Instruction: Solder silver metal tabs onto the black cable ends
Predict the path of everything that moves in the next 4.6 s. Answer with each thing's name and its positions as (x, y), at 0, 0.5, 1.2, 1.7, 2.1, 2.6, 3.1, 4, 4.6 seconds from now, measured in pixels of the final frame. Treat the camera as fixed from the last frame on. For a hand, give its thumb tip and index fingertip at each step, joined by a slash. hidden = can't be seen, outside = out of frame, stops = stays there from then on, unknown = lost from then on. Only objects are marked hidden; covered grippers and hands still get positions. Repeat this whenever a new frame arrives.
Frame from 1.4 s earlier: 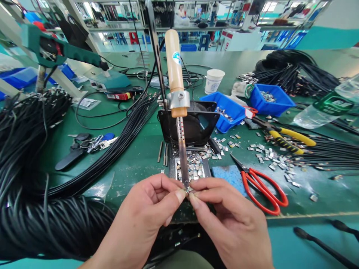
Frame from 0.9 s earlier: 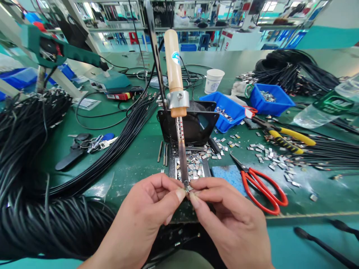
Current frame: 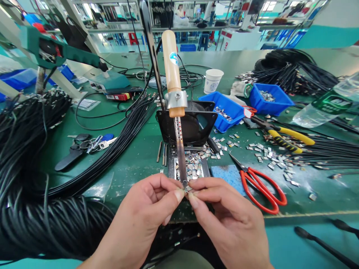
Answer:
black cable with silver connector: (187, 191) (188, 190) (188, 191) (188, 191) (187, 192) (188, 192) (187, 192) (187, 198) (185, 192)
left hand: (183, 186)/(178, 200) (183, 187)/(177, 202) (183, 188)/(177, 202) (183, 188)/(177, 204) (183, 188)/(176, 204) (183, 188)/(176, 202) (182, 189)/(176, 204) (188, 202)/(184, 204) (184, 192)/(181, 196)
right hand: (194, 199)/(192, 203) (194, 199)/(192, 201) (194, 201)/(192, 203) (195, 201)/(193, 205) (194, 201)/(192, 204) (194, 201)/(192, 204) (194, 201)/(193, 206) (194, 197)/(196, 207) (188, 189)/(194, 199)

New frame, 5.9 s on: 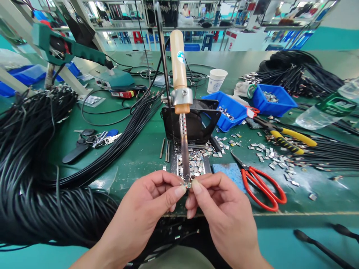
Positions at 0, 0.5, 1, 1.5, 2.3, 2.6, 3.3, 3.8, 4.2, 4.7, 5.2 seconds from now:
black cable with silver connector: (189, 186) (191, 190) (189, 212) (192, 233) (179, 230) (186, 224) (190, 211) (189, 210) (189, 212) (193, 233) (194, 239)
blue sponge: (228, 176) (228, 176) (228, 178) (225, 196) (189, 201) (224, 185) (224, 182) stops
left hand: (188, 184)/(184, 189) (189, 191)/(185, 193) (188, 217)/(181, 215) (188, 249)/(185, 198) (178, 248)/(176, 200) (184, 236)/(178, 237) (190, 216)/(188, 214) (189, 215)/(188, 207) (182, 217)/(187, 217) (181, 237)/(198, 250) (186, 238)/(197, 248)
right hand: (194, 184)/(197, 192) (198, 186)/(199, 196) (234, 176)/(243, 180) (237, 187)/(241, 199) (203, 192)/(209, 210) (234, 182)/(233, 186) (195, 206)/(193, 223) (195, 206)/(196, 230) (194, 208)/(195, 230) (193, 228)/(195, 239) (197, 231)/(201, 241)

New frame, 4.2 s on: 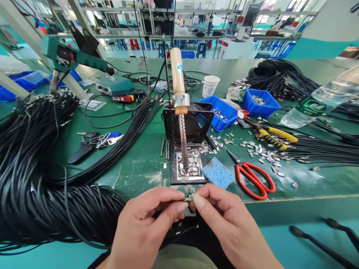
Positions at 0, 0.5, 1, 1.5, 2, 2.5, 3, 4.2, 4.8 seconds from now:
black cable with silver connector: (189, 199) (193, 215) (194, 219) (201, 222) (200, 225) (199, 226) (196, 218) (197, 210) (197, 209)
thin solder wire: hidden hidden (200, 206) (214, 211) (209, 227) (209, 229) (215, 219) hidden hidden
left hand: (183, 203)/(188, 202) (183, 220)/(198, 226) (187, 220)/(197, 226) (187, 220)/(196, 225) (185, 217)/(196, 229) (185, 215)/(197, 228) (183, 215)/(195, 222) (197, 213)/(197, 220) (198, 209)/(197, 219)
right hand: (193, 194)/(195, 214) (192, 209)/(195, 220) (196, 213)/(200, 220) (206, 209)/(202, 214) (214, 214)/(194, 220) (215, 217)/(198, 227) (221, 209)/(203, 214) (201, 206)/(194, 212) (209, 209)/(194, 210)

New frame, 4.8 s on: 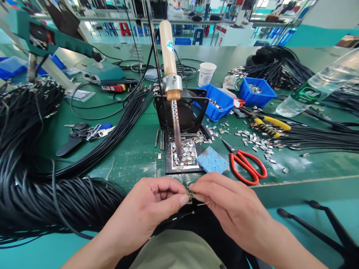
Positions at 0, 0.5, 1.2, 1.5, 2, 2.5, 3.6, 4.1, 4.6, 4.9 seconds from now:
black cable with silver connector: (191, 195) (190, 198) (189, 194) (188, 193) (189, 194) (190, 197) (186, 201) (180, 200) stops
red-handled scissors: (243, 162) (243, 162) (243, 162) (243, 162) (243, 162) (243, 162) (242, 163) (225, 229) (215, 231) (216, 230)
thin solder wire: hidden (199, 211) (208, 199) (207, 202) (206, 208) (204, 214) hidden hidden hidden hidden
left hand: (192, 195)/(191, 205) (193, 196)/(191, 203) (189, 192)/(187, 199) (189, 192)/(187, 203) (190, 192)/(189, 199) (192, 194)/(189, 202) (182, 198)/(181, 205) (179, 196)/(175, 204) (180, 194)/(175, 203) (182, 192)/(178, 200)
right hand: (203, 195)/(188, 196) (205, 200)/(189, 201) (202, 192)/(193, 186) (189, 190)/(193, 211) (192, 190)/(194, 208) (208, 204)/(188, 201) (244, 167)/(247, 169) (225, 263)/(215, 239) (201, 226)/(201, 248) (199, 224)/(201, 249)

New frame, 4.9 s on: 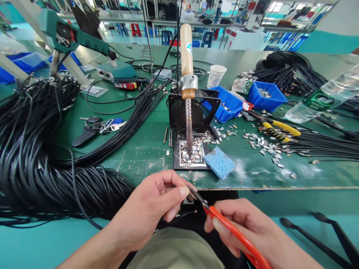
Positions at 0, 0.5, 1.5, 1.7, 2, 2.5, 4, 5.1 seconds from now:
black cable with silver connector: (191, 194) (192, 193) (193, 193) (195, 193) (198, 192) (203, 199) (198, 196) (202, 199)
red-handled scissors: (225, 223) (225, 222) (225, 222) (237, 223) (245, 163) stops
left hand: (192, 187)/(188, 193) (193, 185)/(191, 191) (194, 186)/(190, 191) (194, 186)/(191, 194) (195, 187)/(191, 199) (206, 197)/(203, 204) (198, 196)/(198, 199) (206, 196)/(199, 204)
right hand: (209, 218)/(209, 242) (211, 219)/(209, 240) (209, 216)/(205, 236) (222, 213)/(221, 234) (241, 167)/(245, 168) (218, 203)/(196, 197) (198, 190)/(205, 214) (203, 195)/(214, 215)

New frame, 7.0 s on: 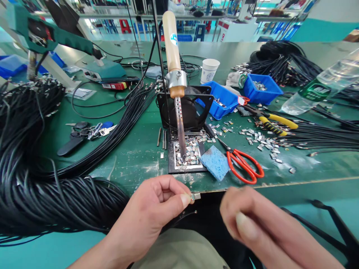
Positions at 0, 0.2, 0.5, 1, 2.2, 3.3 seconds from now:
black cable with silver connector: (195, 197) (196, 195) (191, 183) (188, 171) (187, 169) (186, 167)
left hand: (193, 195)/(187, 204) (192, 193)/(187, 203) (186, 180)/(182, 190) (183, 169)/(180, 179) (183, 167)/(181, 177) (185, 165)/(180, 174)

